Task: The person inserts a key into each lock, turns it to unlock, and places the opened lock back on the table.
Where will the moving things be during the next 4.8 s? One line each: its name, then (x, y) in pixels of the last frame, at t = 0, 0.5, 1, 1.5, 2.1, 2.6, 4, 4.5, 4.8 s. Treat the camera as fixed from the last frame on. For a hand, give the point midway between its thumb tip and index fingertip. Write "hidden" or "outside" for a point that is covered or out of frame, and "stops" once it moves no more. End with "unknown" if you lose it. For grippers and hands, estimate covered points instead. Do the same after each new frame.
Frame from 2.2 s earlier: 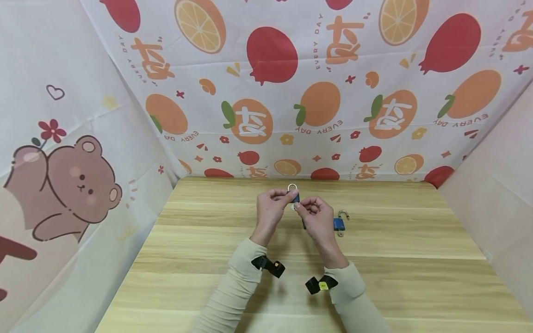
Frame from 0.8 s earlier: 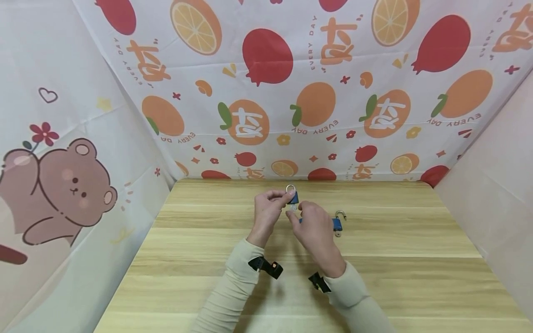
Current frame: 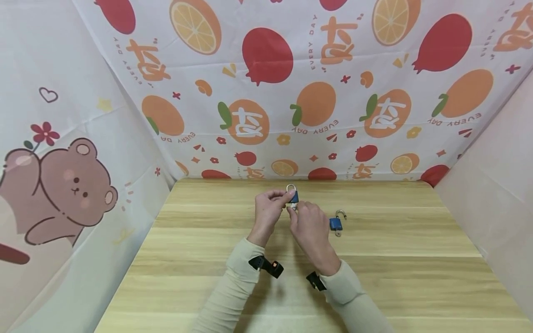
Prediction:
right hand: (279, 213) (279, 214) (278, 214) (277, 212) (283, 203) (283, 195) (281, 198) stops

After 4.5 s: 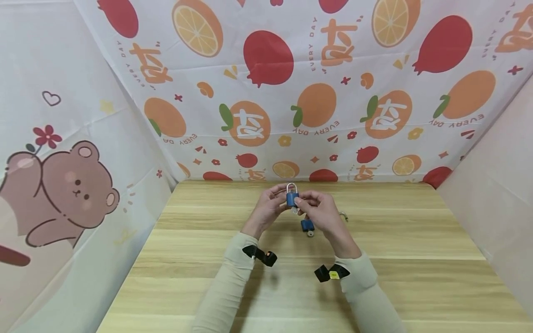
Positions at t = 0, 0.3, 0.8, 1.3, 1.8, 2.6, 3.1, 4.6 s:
left hand: (278, 189) (280, 187) (278, 187) (277, 189) (276, 191) (279, 190) (277, 190) (268, 201)

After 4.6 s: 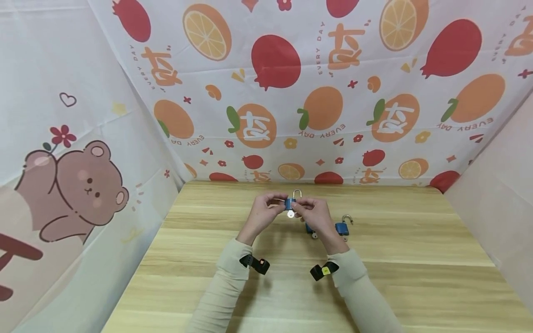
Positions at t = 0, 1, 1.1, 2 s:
blue padlock: (290, 203) (287, 214) (287, 216) (286, 224)
small silver key: (291, 214) (288, 224) (288, 225) (286, 233)
left hand: (273, 202) (272, 218) (271, 219) (269, 226)
right hand: (279, 204) (275, 217) (275, 219) (274, 230)

